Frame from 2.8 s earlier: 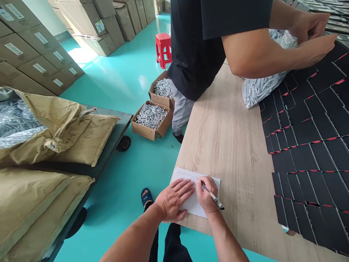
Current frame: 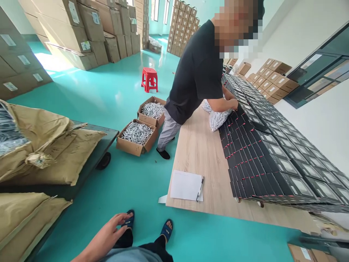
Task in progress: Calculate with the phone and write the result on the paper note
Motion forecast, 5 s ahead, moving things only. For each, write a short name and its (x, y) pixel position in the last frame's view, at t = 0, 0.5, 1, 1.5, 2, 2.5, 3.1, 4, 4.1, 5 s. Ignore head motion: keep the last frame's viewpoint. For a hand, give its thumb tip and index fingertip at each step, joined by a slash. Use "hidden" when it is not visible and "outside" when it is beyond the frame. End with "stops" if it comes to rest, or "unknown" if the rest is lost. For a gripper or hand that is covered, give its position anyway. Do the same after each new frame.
smartphone: hidden hidden (194, 216) (169, 209) (177, 208) (175, 209) (174, 209) (172, 203) (170, 200) (166, 202)
left hand: (128, 226)/(131, 219) (158, 224)/(154, 231) (203, 254)/(209, 211) (157, 198)/(179, 195) (171, 198)/(185, 203) (173, 213)/(179, 202) (174, 212)/(177, 204) (166, 195)/(179, 198) (164, 194)/(176, 195) (163, 197)/(171, 193)

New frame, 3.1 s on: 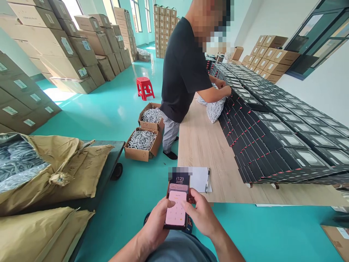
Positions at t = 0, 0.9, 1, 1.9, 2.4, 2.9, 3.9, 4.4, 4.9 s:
smartphone: (177, 199) (175, 195) (173, 193) (170, 195) (169, 194) (170, 195) (173, 198) stops
left hand: (176, 202)/(181, 195) (168, 189)/(182, 189) (166, 188)/(179, 187) (166, 191)/(175, 186) (164, 190)/(175, 188) (175, 205)/(176, 193) (169, 196)/(178, 193) (166, 190)/(181, 191) (168, 200)/(180, 194)
right hand: (181, 199)/(178, 192) (190, 213)/(187, 194) (188, 217)/(183, 199) (173, 217)/(185, 185) (181, 217)/(177, 198) (186, 214)/(178, 199) (188, 210)/(182, 195) (181, 221)/(170, 209) (186, 218)/(178, 204)

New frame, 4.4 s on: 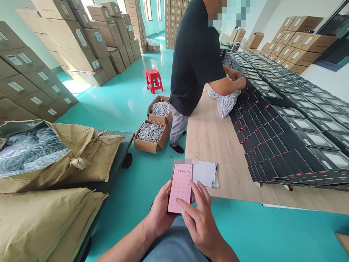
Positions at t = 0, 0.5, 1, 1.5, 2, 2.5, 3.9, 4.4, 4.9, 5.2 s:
left hand: (174, 180)/(188, 182) (175, 189)/(187, 185) (175, 186)/(188, 184) (175, 186)/(188, 185) (175, 186)/(187, 184) (172, 186)/(185, 183) (175, 190)/(187, 188) (175, 189)/(188, 187) (176, 188)/(189, 185) (176, 186)/(190, 183)
right hand: (187, 210)/(177, 198) (192, 208)/(184, 194) (191, 209)/(183, 197) (187, 210)/(176, 197) (190, 211)/(179, 200) (194, 208)/(184, 197) (184, 213)/(173, 204) (187, 214)/(176, 203) (195, 211)/(184, 200) (200, 208)/(192, 196)

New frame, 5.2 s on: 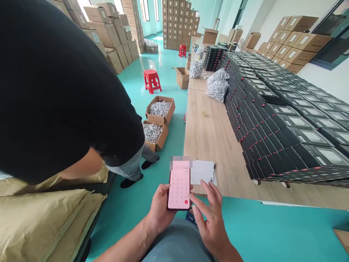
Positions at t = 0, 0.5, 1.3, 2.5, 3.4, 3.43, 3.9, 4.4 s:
right hand: (198, 207)/(189, 195) (196, 204)/(187, 194) (186, 206)/(176, 194) (194, 210)/(186, 197) (193, 206)/(186, 193) (193, 206)/(186, 193) (193, 205)/(184, 194) (193, 204)/(184, 192)

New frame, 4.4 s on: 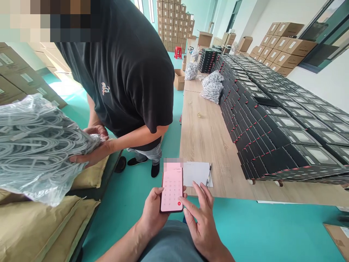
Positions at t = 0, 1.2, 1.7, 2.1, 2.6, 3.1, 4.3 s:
black and clear pen: (209, 175) (209, 175) (209, 175) (209, 175) (206, 175) (210, 166) (208, 168)
smartphone: (172, 187) (176, 191) (176, 190) (174, 190) (171, 181) (181, 168) (180, 170)
left hand: (167, 188)/(181, 181) (170, 192)/(184, 187) (169, 191)/(182, 187) (168, 191)/(182, 185) (169, 179)/(175, 177) (178, 166)/(182, 164) (178, 167)/(181, 165)
right hand: (189, 208)/(180, 195) (189, 206)/(179, 193) (185, 216)/(172, 207) (201, 192)/(198, 180) (206, 172)/(207, 164) (205, 161)/(202, 164) (202, 166)/(200, 168)

